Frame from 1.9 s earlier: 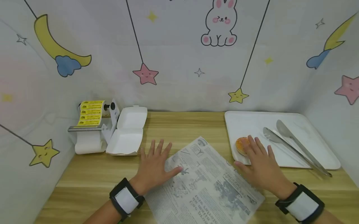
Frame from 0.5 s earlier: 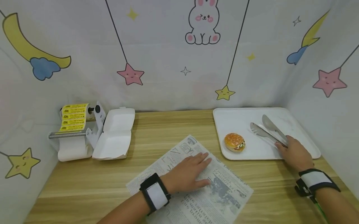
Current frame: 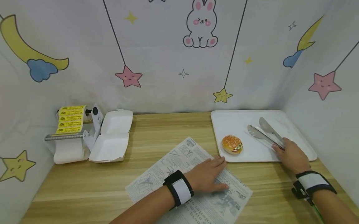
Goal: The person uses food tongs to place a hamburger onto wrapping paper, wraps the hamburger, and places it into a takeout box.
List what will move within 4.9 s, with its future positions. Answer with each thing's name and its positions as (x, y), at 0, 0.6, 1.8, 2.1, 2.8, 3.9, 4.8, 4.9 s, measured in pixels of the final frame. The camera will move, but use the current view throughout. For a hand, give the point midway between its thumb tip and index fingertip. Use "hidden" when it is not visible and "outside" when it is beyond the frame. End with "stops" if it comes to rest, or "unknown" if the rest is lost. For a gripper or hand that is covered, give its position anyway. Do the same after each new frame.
metal food tongs: (278, 142) (267, 144) (255, 154) (257, 154) (260, 149) (216, 186) (234, 158) (248, 145)
sesame hamburger: (232, 145) (232, 145) (232, 145) (233, 147) (236, 140) (190, 186) (190, 182) (190, 182)
right hand: (272, 144) (261, 146) (251, 156) (254, 155) (258, 150) (214, 188) (233, 159) (247, 148)

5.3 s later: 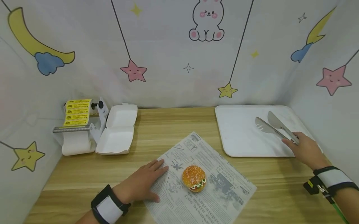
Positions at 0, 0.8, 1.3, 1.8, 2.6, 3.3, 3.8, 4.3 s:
metal food tongs: (285, 134) (290, 138) stops
right hand: (282, 137) (287, 140) (273, 137) (219, 183) stops

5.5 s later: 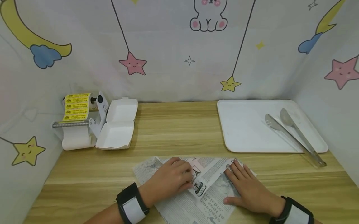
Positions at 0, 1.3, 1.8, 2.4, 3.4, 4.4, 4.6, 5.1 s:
newsprint wrapping paper: (197, 179) (197, 180) (197, 180) (197, 180) (197, 175) (196, 171) stops
left hand: (189, 181) (193, 176) (194, 176) (194, 177) (195, 167) (189, 152) (189, 157) (195, 165)
right hand: (220, 183) (205, 210) (203, 211) (209, 195) (210, 169) (202, 164) (201, 164) (201, 167)

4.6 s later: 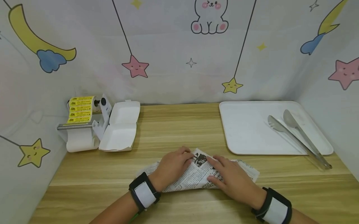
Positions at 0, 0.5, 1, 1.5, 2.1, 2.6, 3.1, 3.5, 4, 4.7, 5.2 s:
left hand: (191, 158) (197, 167) (198, 176) (197, 175) (197, 176) (197, 176) (197, 176) (197, 176) (197, 176) (191, 172) (191, 164)
right hand: (203, 166) (203, 168) (203, 169) (222, 179) (229, 181) (221, 172) (218, 170) (214, 170) (211, 170) (207, 170) (203, 173)

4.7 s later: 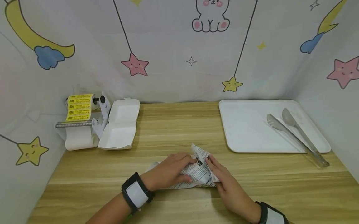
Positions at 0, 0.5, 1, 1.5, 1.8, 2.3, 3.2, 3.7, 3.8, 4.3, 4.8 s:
newsprint wrapping paper: (196, 171) (195, 170) (196, 171) (195, 170) (195, 170) (190, 171) (186, 171) (193, 170) (195, 170) (203, 170) (203, 172)
left hand: (191, 170) (191, 163) (191, 168) (191, 168) (190, 168) (181, 157) (159, 157) (179, 165) (184, 166) (196, 170) (196, 173)
right hand: (207, 168) (204, 172) (203, 167) (197, 161) (194, 165) (194, 168) (195, 168) (195, 168) (195, 171) (196, 178) (195, 173)

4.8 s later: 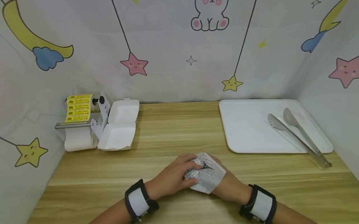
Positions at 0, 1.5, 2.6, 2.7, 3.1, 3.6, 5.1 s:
left hand: (196, 173) (193, 170) (192, 172) (193, 172) (147, 146) (59, 145) (61, 138)
right hand: (195, 174) (201, 168) (200, 170) stops

